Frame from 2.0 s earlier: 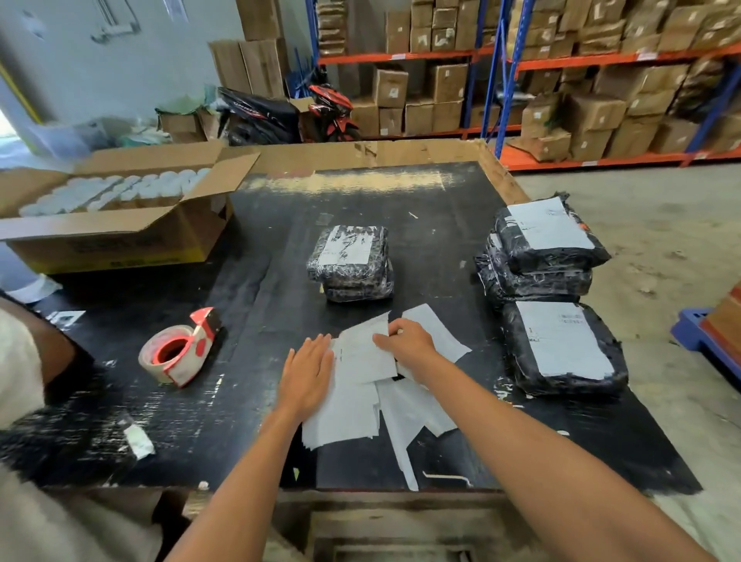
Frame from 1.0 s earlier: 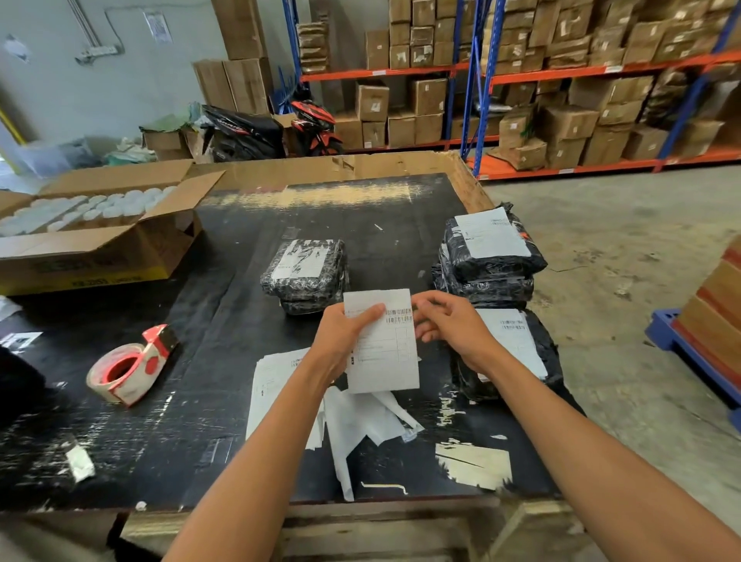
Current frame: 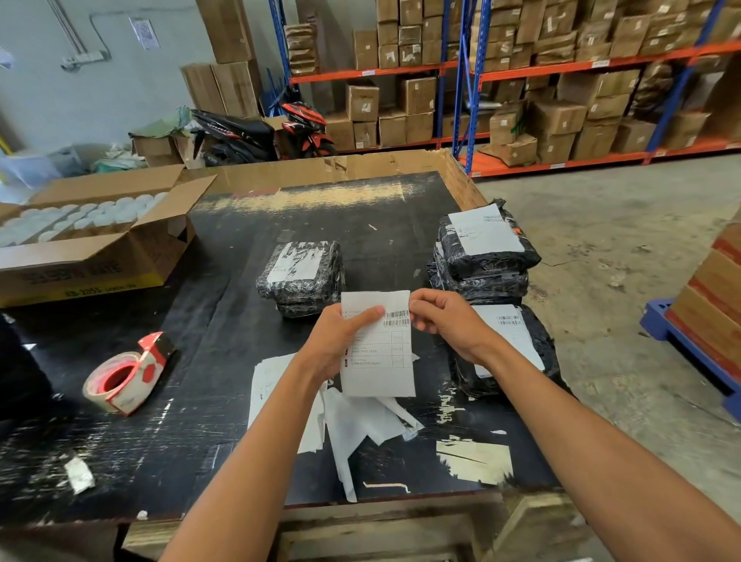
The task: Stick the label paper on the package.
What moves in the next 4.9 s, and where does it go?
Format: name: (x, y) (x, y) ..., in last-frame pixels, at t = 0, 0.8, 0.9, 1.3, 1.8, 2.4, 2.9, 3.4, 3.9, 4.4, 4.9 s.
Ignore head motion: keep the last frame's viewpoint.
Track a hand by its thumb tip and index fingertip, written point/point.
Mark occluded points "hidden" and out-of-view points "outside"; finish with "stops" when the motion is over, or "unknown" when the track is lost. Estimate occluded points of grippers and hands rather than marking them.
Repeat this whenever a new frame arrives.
white shipping label: (377, 344) (416, 340) (413, 338) (400, 295) (394, 279) (302, 291) (340, 289) (396, 298) (376, 300) (324, 265) (299, 251)
translucent label backing sheet: hidden hidden hidden hidden hidden (438, 311) (386, 391) stops
left hand: (384, 311)/(384, 310) (397, 290)/(388, 293) (394, 289)/(390, 293) (376, 287)/(381, 287) (366, 282)/(369, 281) (280, 297)/(282, 297) (312, 282)/(313, 281) (345, 275)/(357, 279) (357, 315)/(362, 308) (297, 261)/(287, 252) (275, 247)/(268, 240)
right hand: (405, 305)/(402, 313) (392, 298)/(385, 306) (391, 296)/(385, 306) (408, 291)/(402, 300) (410, 282)/(415, 289) (462, 293)/(450, 293) (397, 325)/(397, 282) (422, 293)/(424, 298) (407, 302)/(408, 305) (351, 273)/(351, 272) (321, 255)/(336, 248)

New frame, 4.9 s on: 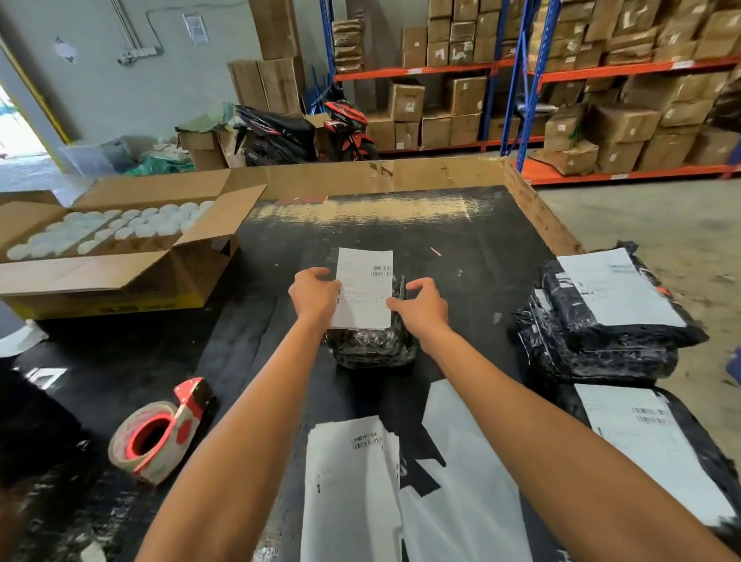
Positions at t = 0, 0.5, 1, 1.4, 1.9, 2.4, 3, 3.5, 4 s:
white shipping label: (364, 289) (366, 295) (368, 300) (365, 302) (373, 306) (408, 296) (475, 323) (661, 421) (663, 421)
black plastic-wrapped package: (368, 313) (368, 313) (368, 313) (368, 313) (376, 319) (401, 308) (474, 342) (675, 452) (674, 449)
left hand: (335, 282)/(325, 271) (334, 292)/(339, 282) (359, 286)/(361, 274) (347, 283)/(347, 270) (349, 291)/(344, 274) (355, 269)/(352, 254) (408, 368)/(391, 324) (423, 380)/(410, 341) (421, 382)/(409, 346)
right hand: (391, 298)/(408, 288) (394, 307)/(401, 295) (382, 291)/(379, 279) (389, 284)/(409, 272) (392, 291)/(405, 299) (433, 296)/(422, 300) (501, 308)/(487, 319) (692, 398)/(673, 396) (703, 393)/(700, 389)

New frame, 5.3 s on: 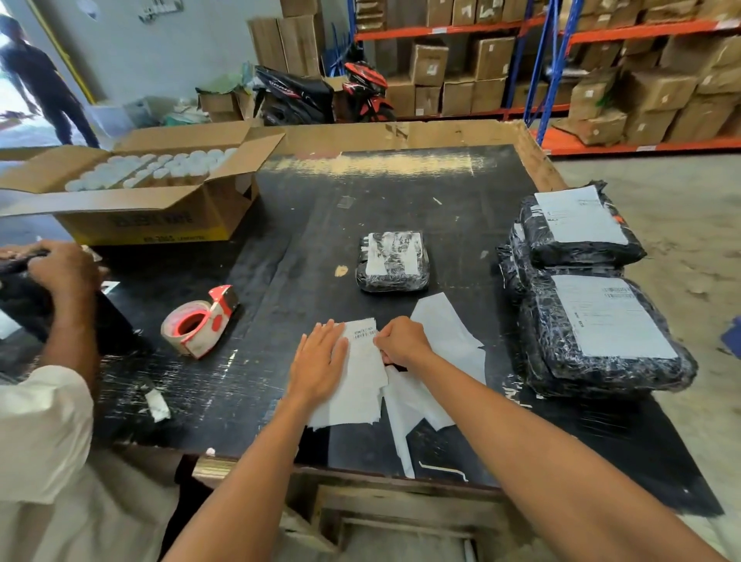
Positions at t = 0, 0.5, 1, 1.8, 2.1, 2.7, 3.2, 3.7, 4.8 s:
white shipping label: (351, 373) (357, 356) (402, 303) (423, 315) (422, 318) (418, 323) (417, 326) (417, 326) (466, 319)
left hand: (340, 338)/(340, 322) (332, 335)/(331, 320) (360, 305)/(359, 315) (428, 293)/(429, 292) (428, 296)/(429, 293) (432, 296)/(427, 287) (431, 299)/(427, 292) (432, 302)/(428, 294) (453, 267)/(447, 273)
right hand: (379, 337)/(383, 346) (381, 338)/(385, 341) (423, 301)/(420, 282) (467, 275)/(458, 278) (465, 278)/(459, 281) (457, 286)/(450, 288) (454, 289)/(451, 297) (455, 291)/(452, 300) (453, 270)/(443, 274)

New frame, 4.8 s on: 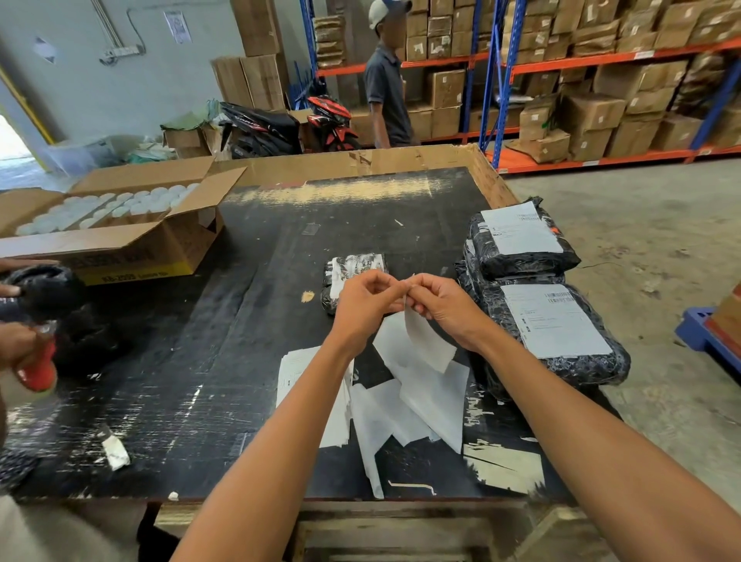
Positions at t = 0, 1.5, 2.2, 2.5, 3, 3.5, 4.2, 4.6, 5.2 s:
white shipping label: (426, 334) (363, 266) (413, 290) (399, 292) (364, 265) (356, 270) (354, 271) (356, 273) (359, 280)
left hand: (406, 284)/(402, 291) (327, 262)/(332, 260) (363, 274)/(370, 279) (373, 298)/(374, 300) (339, 268)/(343, 266) (331, 272)/(337, 273) (331, 276)/(336, 278) (334, 273)/(317, 252) (338, 263)/(337, 256)
right hand: (408, 287)/(398, 292) (426, 322)/(427, 321) (442, 281)/(441, 283) (419, 293)/(420, 290) (388, 265)/(387, 263) (376, 267)/(388, 263) (379, 272)/(385, 267) (377, 272)/(371, 265) (374, 261)/(376, 251)

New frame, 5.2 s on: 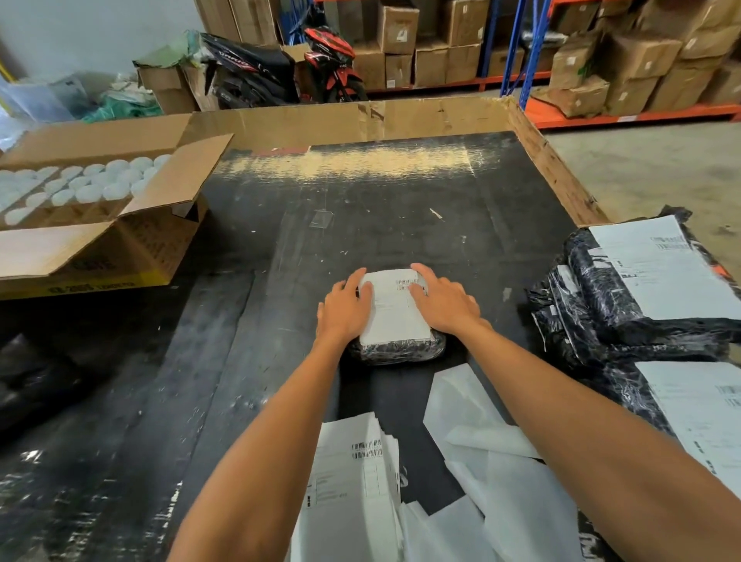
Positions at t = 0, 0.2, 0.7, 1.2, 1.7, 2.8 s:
white shipping label: (393, 306) (392, 307) (391, 308) (480, 268) outside outside
black plastic-wrapped package: (396, 320) (396, 320) (398, 321) (495, 299) outside outside
left hand: (365, 284)/(361, 270) (359, 290)/(350, 269) (351, 303)/(343, 281) (429, 368)/(409, 345) (468, 419)/(433, 378) (479, 418)/(442, 366)
right hand: (415, 283)/(415, 265) (422, 284)/(443, 271) (401, 287)/(414, 282) (519, 243)/(531, 248) outside outside

